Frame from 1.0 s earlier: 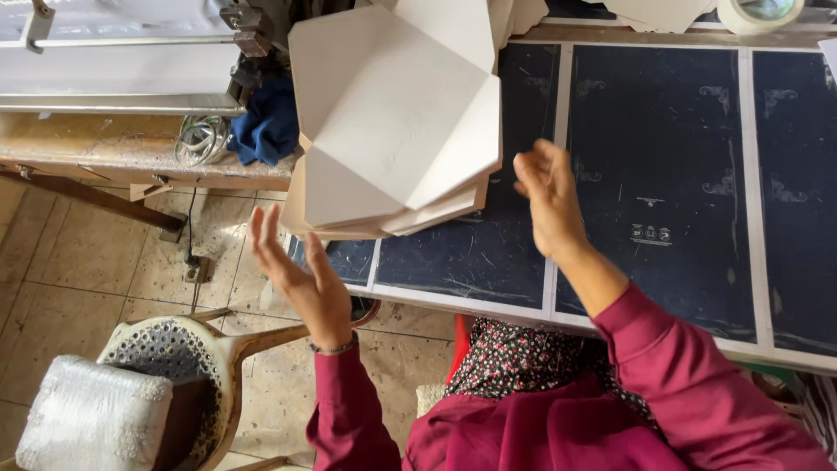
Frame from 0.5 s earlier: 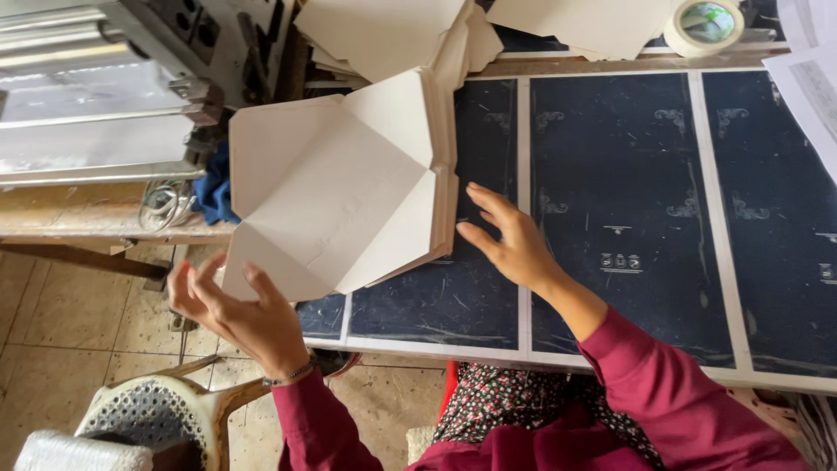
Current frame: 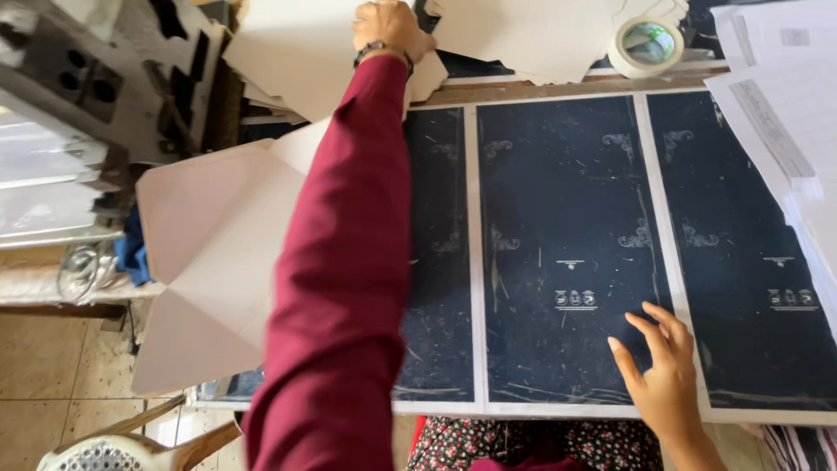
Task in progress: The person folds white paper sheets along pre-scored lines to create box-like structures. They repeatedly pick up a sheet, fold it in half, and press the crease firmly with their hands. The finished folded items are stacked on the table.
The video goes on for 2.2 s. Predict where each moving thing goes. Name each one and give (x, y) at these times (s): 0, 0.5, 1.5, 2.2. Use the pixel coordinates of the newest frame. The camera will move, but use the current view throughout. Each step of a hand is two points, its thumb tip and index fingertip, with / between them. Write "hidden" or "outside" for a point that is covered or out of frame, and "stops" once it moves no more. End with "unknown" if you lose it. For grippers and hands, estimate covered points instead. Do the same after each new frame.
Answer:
bunch of flat white die-cut paper sheets: (307, 50) (322, 37) hidden (577, 404)
left hand: (446, 48)/(387, 12) (402, 42)/(374, 9) unknown
right hand: (614, 349)/(627, 324) (614, 353)/(626, 332) (620, 340)/(627, 329) (747, 419)/(714, 424)

